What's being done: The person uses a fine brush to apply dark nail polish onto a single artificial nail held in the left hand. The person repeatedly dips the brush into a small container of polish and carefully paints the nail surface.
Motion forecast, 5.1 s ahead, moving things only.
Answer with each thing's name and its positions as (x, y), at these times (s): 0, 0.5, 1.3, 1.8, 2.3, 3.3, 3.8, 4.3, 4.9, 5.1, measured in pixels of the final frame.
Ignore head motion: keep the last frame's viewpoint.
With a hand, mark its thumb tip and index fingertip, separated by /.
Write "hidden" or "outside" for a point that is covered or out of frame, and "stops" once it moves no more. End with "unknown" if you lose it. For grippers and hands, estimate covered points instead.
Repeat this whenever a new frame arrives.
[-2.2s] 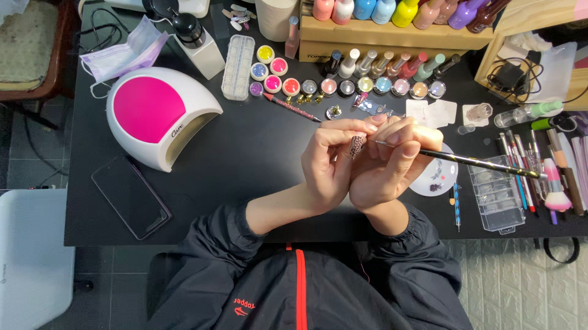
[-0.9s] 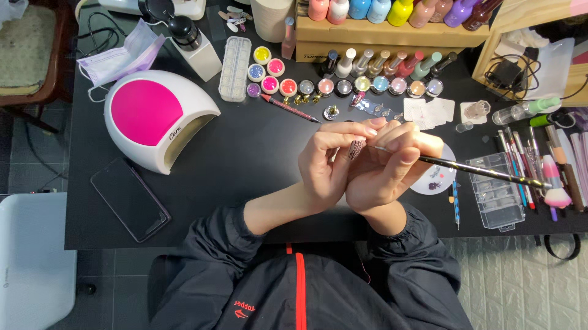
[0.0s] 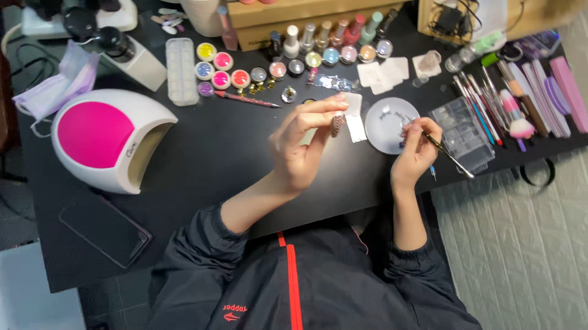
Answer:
black and gold fine nail brush: (439, 147) (444, 141) (438, 141) (439, 141) (439, 140) (443, 145) (463, 112) (410, 64) (401, 61) (399, 72)
patterned artificial nail on holder: (337, 125) (341, 132) (341, 132) (339, 132) (339, 133) (336, 133) (337, 132) (299, 117) (301, 121) (292, 120)
left hand: (338, 119)/(341, 121) (346, 124)/(346, 124) (347, 123)/(347, 123) (346, 124)/(345, 124) (348, 125)/(344, 126) (347, 129)/(342, 128) (339, 123)/(343, 121) (296, 108)/(301, 103) (299, 116)/(304, 106) (293, 112)/(302, 102)
right hand: (420, 124)/(416, 122) (424, 134)/(414, 141) (421, 134)/(412, 140) (423, 133)/(413, 139) (423, 133)/(413, 141) (428, 135)/(418, 142) (452, 103)/(435, 96) (376, 64)/(374, 51) (379, 57)/(371, 50) (373, 65)/(364, 61)

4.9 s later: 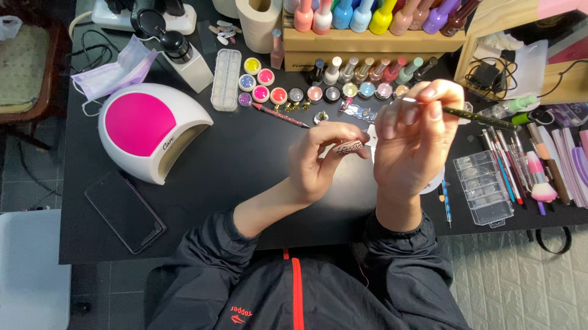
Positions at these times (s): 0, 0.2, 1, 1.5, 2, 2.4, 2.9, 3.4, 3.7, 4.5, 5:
black and gold fine nail brush: (457, 113) (454, 122) (439, 123) (456, 123) (472, 118) (470, 111) stops
patterned artificial nail on holder: (348, 148) (340, 145) (336, 143) (337, 147) (346, 152) (347, 155) (350, 159) stops
left hand: (348, 143)/(354, 135) (342, 137)/(353, 130) (335, 135)/(354, 126) (340, 141)/(355, 135) (345, 145)/(360, 136) (344, 147)/(354, 139) (345, 152)/(356, 141) stops
right hand: (435, 106)/(429, 97) (430, 111)/(421, 106) (416, 118)/(399, 118) (419, 129)/(392, 138) (412, 134)/(393, 141) (405, 134)/(386, 143) (397, 137)/(381, 147) (392, 134)/(380, 142) (390, 135)/(377, 141) (387, 137)/(376, 147) (386, 137)/(375, 147)

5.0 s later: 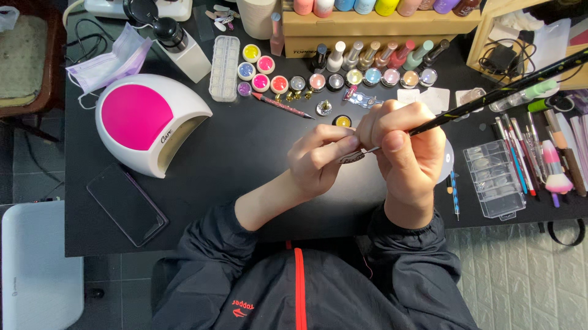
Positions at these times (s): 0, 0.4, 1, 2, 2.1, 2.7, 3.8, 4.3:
black and gold fine nail brush: (478, 104) (477, 105) (479, 108) (477, 111) (477, 111) (475, 113) (482, 122) (480, 128)
patterned artificial nail on holder: (352, 158) (352, 157) (352, 159) (354, 159) (353, 159) (353, 159) (353, 160) (336, 153)
left hand: (346, 152)/(359, 138) (347, 151)/(358, 137) (348, 153)/(360, 139) (347, 154)/(360, 139) (347, 153)/(359, 139) (348, 153)/(359, 140) (345, 151)/(359, 141) (338, 143)/(352, 138)
right hand: (388, 134)/(377, 145) (388, 134)/(376, 145) (389, 134)/(378, 145) (389, 136)/(379, 146) (389, 137)/(379, 146) (392, 137)/(380, 145) (414, 143)/(396, 154) (415, 149)/(384, 154)

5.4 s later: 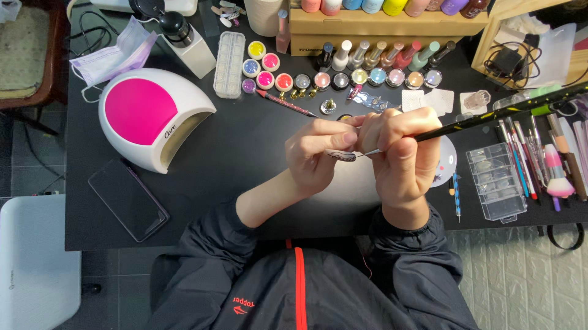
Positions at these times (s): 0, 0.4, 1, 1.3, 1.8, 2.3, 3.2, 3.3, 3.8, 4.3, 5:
black and gold fine nail brush: (478, 120) (477, 123) (476, 123) (476, 122) (476, 120) (475, 122) (476, 118) (476, 118) (489, 121) (434, 180) (418, 184)
patterned artificial nail on holder: (343, 156) (343, 156) (343, 157) (344, 156) (344, 156) (344, 157) (344, 155) (344, 155) (339, 150) (341, 134) (341, 126)
left hand: (345, 142)/(353, 138) (346, 142)/(353, 138) (347, 143)/(354, 138) (345, 143)/(354, 138) (347, 143)/(355, 138) (344, 144)/(353, 138) (347, 144)/(353, 137) (348, 143)/(354, 136) (341, 142)/(345, 134) (336, 123)/(336, 118) (332, 120)/(338, 105)
right hand: (406, 142)/(379, 155) (398, 144)/(377, 159) (396, 143)/(376, 158) (396, 145)/(377, 160) (400, 141)/(381, 157) (398, 144)/(379, 160) (401, 140)/(380, 155) (401, 139)/(381, 155) (452, 129)/(421, 133) (406, 156)/(401, 150) (397, 165)/(388, 150)

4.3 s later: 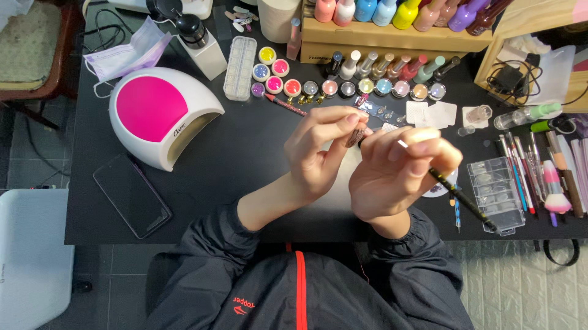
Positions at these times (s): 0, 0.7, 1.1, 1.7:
black and gold fine nail brush: (447, 184) (429, 188) (424, 184) (428, 197)
left hand: (351, 126)/(353, 121) (347, 123)/(354, 109) (349, 127)/(357, 111) (354, 135)/(364, 113)
right hand: (421, 159)/(415, 155) (409, 168)/(400, 154) (407, 167)/(398, 153) (404, 171)/(397, 161)

